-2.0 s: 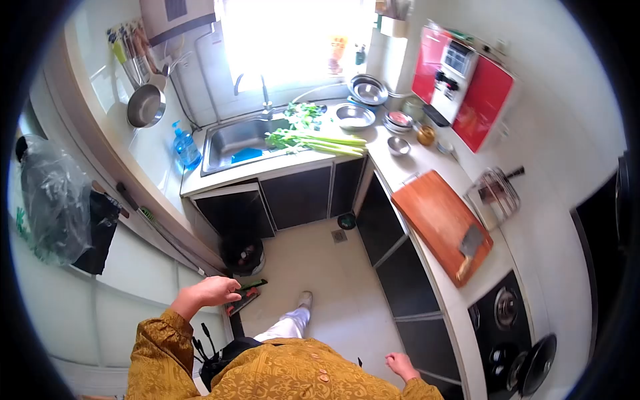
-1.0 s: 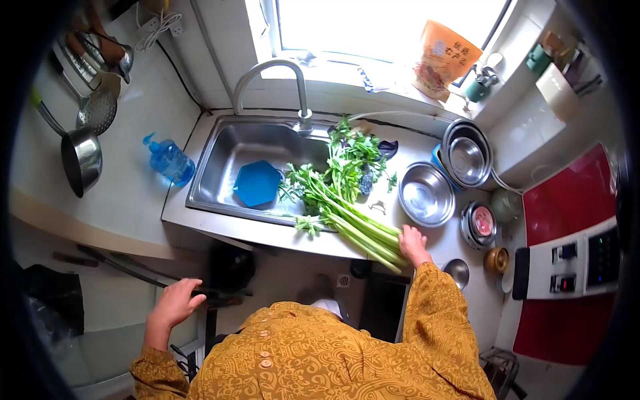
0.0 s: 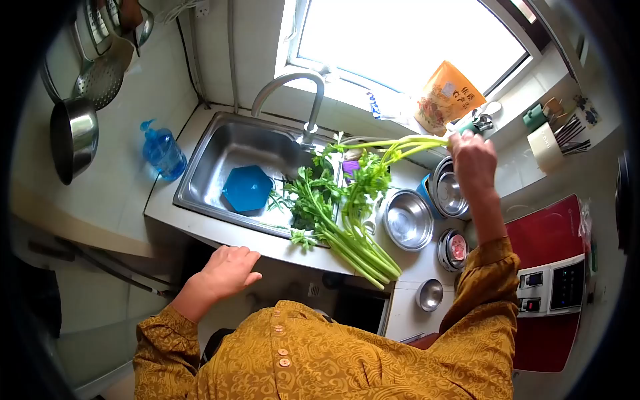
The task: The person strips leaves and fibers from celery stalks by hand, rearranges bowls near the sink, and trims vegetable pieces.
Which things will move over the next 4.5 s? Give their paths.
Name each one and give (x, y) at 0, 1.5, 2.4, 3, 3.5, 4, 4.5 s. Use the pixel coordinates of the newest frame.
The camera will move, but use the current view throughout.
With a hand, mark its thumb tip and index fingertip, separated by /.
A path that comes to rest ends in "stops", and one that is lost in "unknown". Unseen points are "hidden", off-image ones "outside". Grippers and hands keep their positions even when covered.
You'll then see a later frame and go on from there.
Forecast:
celery stalk bunch: (390, 150) (253, 137) (219, 176) (186, 192) (160, 195) (169, 180) (215, 144)
left hand: (257, 277)/(255, 259) (269, 143)/(259, 144) (187, 258)/(180, 251) (166, 265)/(166, 251) (143, 252)/(142, 246) (140, 231)/(142, 233) (191, 190)/(195, 189)
right hand: (457, 144)/(457, 143) (237, 203)/(246, 193) (198, 199)/(198, 198) (167, 199)/(169, 184) (148, 211)/(154, 194) (155, 198)/(149, 196) (198, 170)/(192, 172)

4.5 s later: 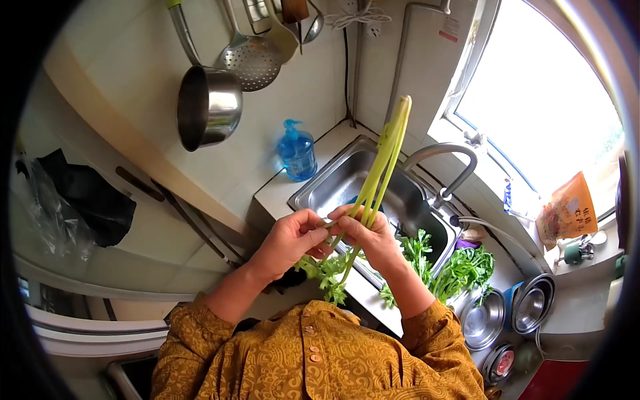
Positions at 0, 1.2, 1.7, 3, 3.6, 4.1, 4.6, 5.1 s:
celery stalk bunch: (368, 200) (327, 196) (318, 196) (327, 183) (349, 191) (349, 191) (334, 199) (325, 213)
left hand: (327, 233)/(329, 231) (259, 231)/(269, 235) (253, 241)/(253, 251) (254, 262)/(260, 261) (268, 271)/(276, 266) (269, 266)/(276, 263) (252, 239)/(255, 248) (249, 226)/(252, 236)
right hand: (342, 220)/(334, 216) (301, 205)/(292, 208) (293, 207)/(287, 208) (346, 159)/(330, 163) (368, 163)/(352, 166) (358, 165)/(343, 170) (335, 180)/(317, 181) (299, 200)/(287, 200)

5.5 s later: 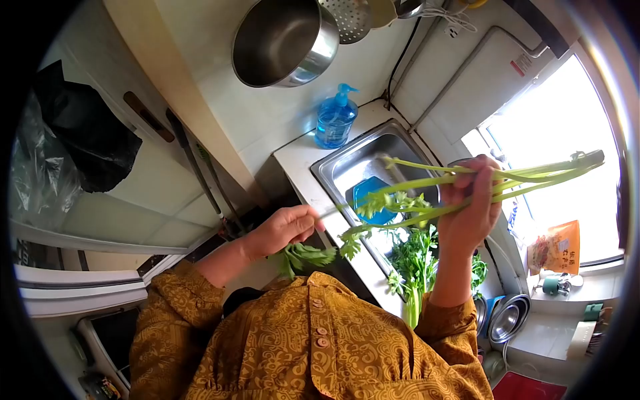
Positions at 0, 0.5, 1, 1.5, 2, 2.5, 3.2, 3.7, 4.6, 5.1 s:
celery stalk bunch: (455, 188) (457, 190) (444, 194) (470, 197) (448, 182) (432, 189) (435, 197) (436, 193) (491, 189) (462, 188)
left hand: (313, 220)/(314, 233) (290, 221)/(296, 223) (267, 189)/(272, 198) (255, 191)/(259, 187) (332, 231)/(333, 239) (378, 233)/(386, 222) (356, 211)/(351, 219) (363, 239)/(366, 239) (262, 200)/(265, 210) (317, 218)/(321, 217)
right hand: (487, 170)/(471, 165) (498, 173)/(484, 165) (492, 179)/(477, 170) (531, 187)/(516, 180) (479, 171)/(465, 159) (462, 169)/(443, 175) (446, 188)/(422, 195) (469, 169)/(447, 176) (549, 185)/(535, 184) (510, 179)/(494, 171)

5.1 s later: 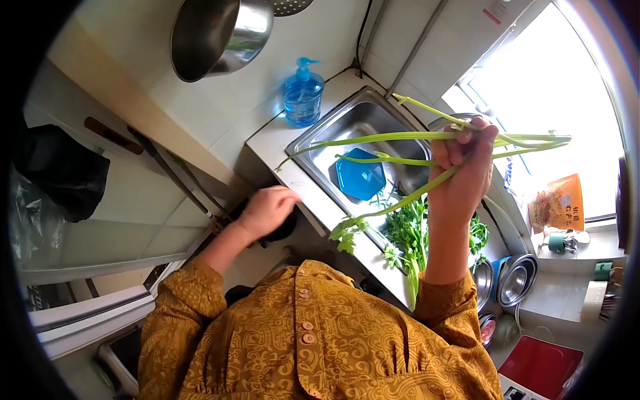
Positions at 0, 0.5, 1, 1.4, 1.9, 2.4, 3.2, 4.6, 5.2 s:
celery stalk bunch: (440, 148) (445, 143) (461, 143) (484, 148) (480, 175) (496, 158) (497, 155) (513, 173) (507, 174)
left hand: (291, 203)/(296, 201) (347, 232)/(362, 231) (353, 226)/(348, 207) (334, 218)/(336, 211) (329, 199)/(321, 205) (301, 192)/(310, 196) (345, 231)/(337, 230) (316, 222)/(320, 229) (264, 213)/(266, 212)
right hand: (498, 132)/(476, 124) (500, 125)/(481, 118) (502, 128)/(483, 119) (503, 135)/(486, 128) (507, 159)/(492, 149) (532, 153)/(515, 139) (548, 143)/(537, 141) (566, 170)/(555, 157) (546, 163)/(533, 154)

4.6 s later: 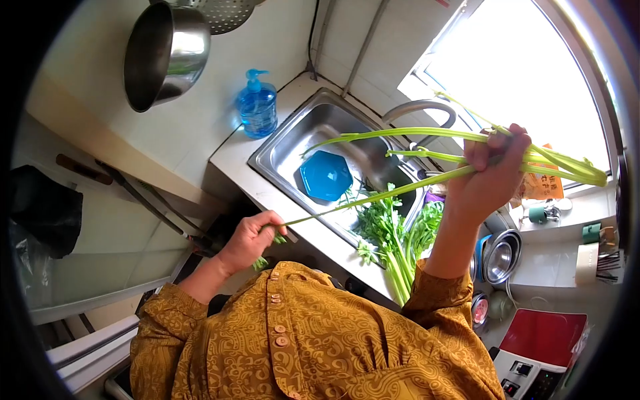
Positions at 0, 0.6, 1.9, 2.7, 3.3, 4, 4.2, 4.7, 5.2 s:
celery stalk bunch: (465, 152) (461, 154) (289, 224) (304, 296) (379, 329) (354, 342) (367, 358) (394, 377) (382, 352)
left hand: (277, 230)/(281, 236) (230, 227)/(232, 226) (318, 228)/(314, 212) (340, 270)/(337, 272) (398, 320)/(398, 320) (391, 336)/(391, 338) (412, 340)/(405, 338) (423, 361)/(418, 359) (409, 351)/(407, 350)
right hand: (526, 140)/(511, 128) (504, 136)/(488, 129) (315, 229)/(340, 184) (351, 267)/(357, 267) (412, 319)/(414, 320) outside outside outside outside

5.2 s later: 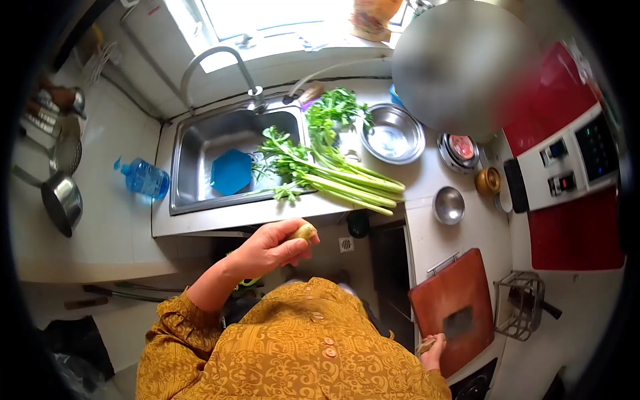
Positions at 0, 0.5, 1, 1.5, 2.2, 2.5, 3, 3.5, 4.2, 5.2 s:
celery stalk bunch: (270, 260) (190, 253) (211, 161) (208, 145) (190, 157) (192, 156) (170, 163) (200, 146) (213, 126) (156, 189)
steel cleaver with wooden handle: (456, 324) (245, 187) (189, 178) (181, 154) (147, 158) (144, 147) (190, 109) (300, 102) (415, 159) (289, 106)
left hand: (308, 240)/(316, 241) (213, 214)/(224, 217) (204, 159)/(220, 165) (203, 140)/(216, 146) (193, 165)/(199, 164) (193, 163)/(200, 162) (193, 154)/(193, 150) (208, 146)/(215, 130) (216, 128)/(221, 115) (160, 188)/(161, 180)
right hand: (436, 334)/(439, 335) (278, 238)/(273, 223) (246, 185)/(228, 169) (236, 172)/(218, 155) (207, 182)/(190, 165) (206, 176)/(192, 158) (243, 163)/(233, 144) (341, 184)/(339, 155) (413, 204)/(424, 194) (253, 180)/(259, 186)

